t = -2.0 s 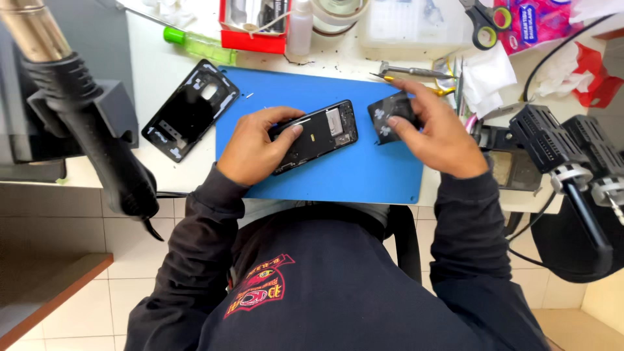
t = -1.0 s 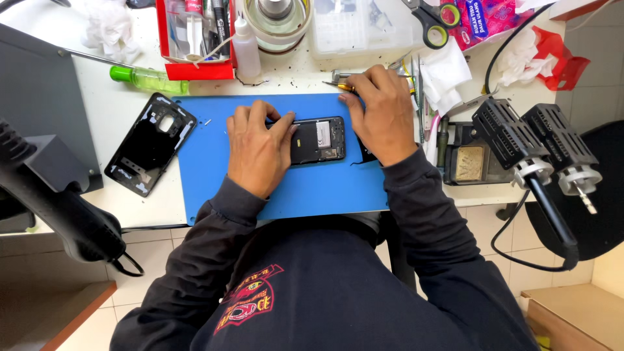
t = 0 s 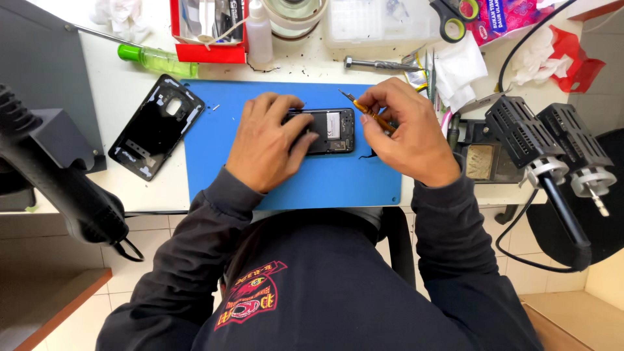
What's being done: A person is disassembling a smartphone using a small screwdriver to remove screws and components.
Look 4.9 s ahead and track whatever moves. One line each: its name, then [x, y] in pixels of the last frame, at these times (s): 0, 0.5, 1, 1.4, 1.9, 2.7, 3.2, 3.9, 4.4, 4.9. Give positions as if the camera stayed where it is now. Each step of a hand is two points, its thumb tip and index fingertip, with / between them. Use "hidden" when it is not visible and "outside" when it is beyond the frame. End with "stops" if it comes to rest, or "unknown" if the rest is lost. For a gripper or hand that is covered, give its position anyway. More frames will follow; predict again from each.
gold screwdriver: [371, 114] [373, 118] [394, 127] [407, 105] [386, 98] [363, 106] [366, 108] [360, 109] [368, 106] [364, 111]
left hand: [310, 130]/[311, 117] [303, 156]/[301, 126] [302, 161]/[305, 127] [308, 161]/[310, 129] [308, 160]/[308, 130] [308, 157]/[309, 130] [325, 141]/[324, 114] [332, 150]/[326, 112] [328, 155]/[323, 117] [321, 148]/[320, 118]
right hand: [366, 110]/[359, 103] [368, 147]/[360, 92] [369, 172]/[371, 97] [391, 108]/[368, 103] [367, 101]/[431, 64] [348, 111]/[372, 80] [359, 110]/[376, 86] [363, 102]/[361, 82] [366, 104]/[372, 75] [357, 109]/[360, 84]

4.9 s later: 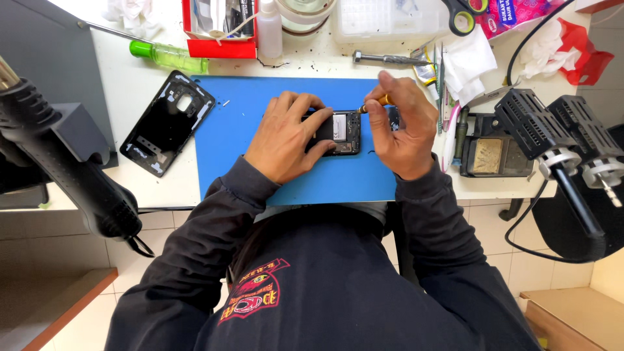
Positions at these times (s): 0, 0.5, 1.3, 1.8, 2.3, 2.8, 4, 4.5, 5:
gold screwdriver: [378, 102] [377, 102] [382, 95] [391, 94] [396, 91] [407, 85] [382, 112] [370, 123] [370, 122]
left hand: [332, 142]/[331, 111] [330, 141]/[332, 111] [332, 146]/[331, 112] [336, 138]/[332, 109] [340, 124]/[338, 108] [349, 114]/[345, 114] [330, 140]/[329, 114] [340, 131]/[344, 108] [355, 144]/[352, 91]
right hand: [370, 100]/[375, 75] [373, 98]/[383, 67] [368, 101]/[389, 67] [382, 96]/[411, 59] [390, 91]/[418, 56] [405, 80]/[439, 46] [374, 108]/[391, 85] [361, 126]/[365, 107] [374, 118]/[374, 94]

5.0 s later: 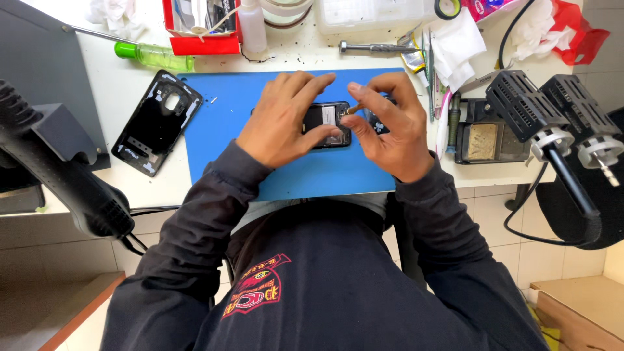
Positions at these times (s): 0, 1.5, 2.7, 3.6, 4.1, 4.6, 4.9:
gold screwdriver: [353, 110] [358, 105] [387, 98] [374, 128] [370, 137] [350, 144] [354, 146]
left hand: [343, 136]/[337, 82] [300, 140]/[301, 107] [341, 116]/[333, 116] [314, 138]/[312, 114] [311, 146]/[312, 114] [323, 147]/[320, 111] [358, 150]/[369, 122]
right hand: [357, 106]/[354, 81] [351, 109]/[354, 79] [387, 92]/[415, 51] [372, 126]/[379, 96] [367, 131]/[374, 105] [352, 149]/[342, 133] [356, 149]/[357, 128]

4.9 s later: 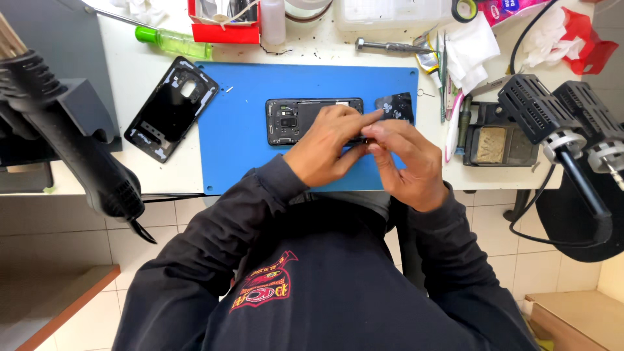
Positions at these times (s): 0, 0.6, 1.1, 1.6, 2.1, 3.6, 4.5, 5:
gold screwdriver: [369, 140] [374, 138] [374, 137] [381, 135] [379, 136] [399, 120] [393, 119] [371, 130]
left hand: [369, 147]/[381, 119] [350, 152]/[351, 119] [330, 144]/[321, 95] [330, 146]/[324, 100] [328, 142]/[323, 93] [354, 143]/[347, 135] [325, 133]/[329, 111] [325, 132]/[328, 112]
right hand: [370, 144]/[373, 122] [375, 135]/[378, 115] [371, 139]/[378, 113] [372, 134]/[382, 104] [372, 136]/[380, 108] [400, 120]/[430, 85] [396, 117]/[421, 90] [369, 130]/[384, 108]

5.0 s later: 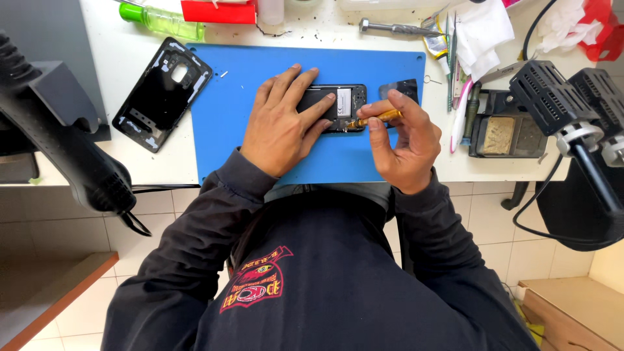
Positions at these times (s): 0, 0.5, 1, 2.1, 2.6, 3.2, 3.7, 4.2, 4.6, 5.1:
gold screwdriver: [378, 118] [373, 121] [354, 128] [348, 127] [352, 129] [351, 126] [347, 129] [363, 121] [387, 113] [378, 105]
left hand: [327, 119]/[331, 98] [328, 121]/[332, 99] [331, 119]/[333, 97] [356, 141]/[344, 121] [327, 133]/[323, 120] [327, 133]/[320, 121] [326, 132]/[319, 121] [326, 131]/[319, 122] [335, 130]/[330, 119] [337, 116]/[336, 116]
right hand: [375, 118]/[393, 95] [371, 120]/[383, 100] [351, 129]/[359, 113] [356, 128]/[353, 106] [353, 129]/[351, 109] [352, 129]/[352, 111] [349, 129]/[346, 114] [355, 124]/[363, 95] [384, 116]/[412, 78] [374, 105]/[401, 69]

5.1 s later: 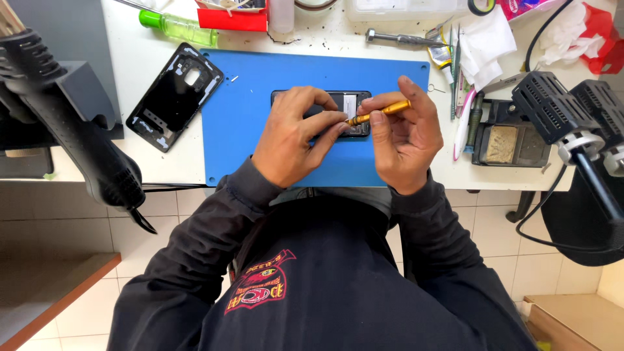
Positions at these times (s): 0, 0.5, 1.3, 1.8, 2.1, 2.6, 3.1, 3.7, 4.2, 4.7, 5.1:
gold screwdriver: [381, 111] [381, 109] [375, 120] [352, 126] [354, 124] [400, 95] [432, 69] [436, 82] [392, 87] [333, 111] [321, 118]
L-shaped black speaker module: hidden [356, 126] [356, 126] [358, 125] [355, 127] [392, 84] [387, 78] stops
left hand: [342, 121]/[340, 121] [330, 145]/[340, 93] [326, 131]/[331, 90] [329, 130]/[334, 89] [329, 129]/[334, 88] [334, 132]/[333, 103] [336, 141]/[335, 106] [329, 140]/[324, 94] [315, 143]/[310, 104] [307, 147]/[298, 95] [299, 142]/[291, 100]
right hand: [378, 111]/[404, 77] [385, 106]/[411, 73] [366, 123]/[367, 93] [345, 138]/[349, 124] [347, 133]/[348, 121] [380, 101]/[391, 92] [418, 74]/[408, 69] [455, 70]/[431, 64] [408, 75]/[396, 66] [330, 110]/[336, 101] [313, 118]/[319, 110]

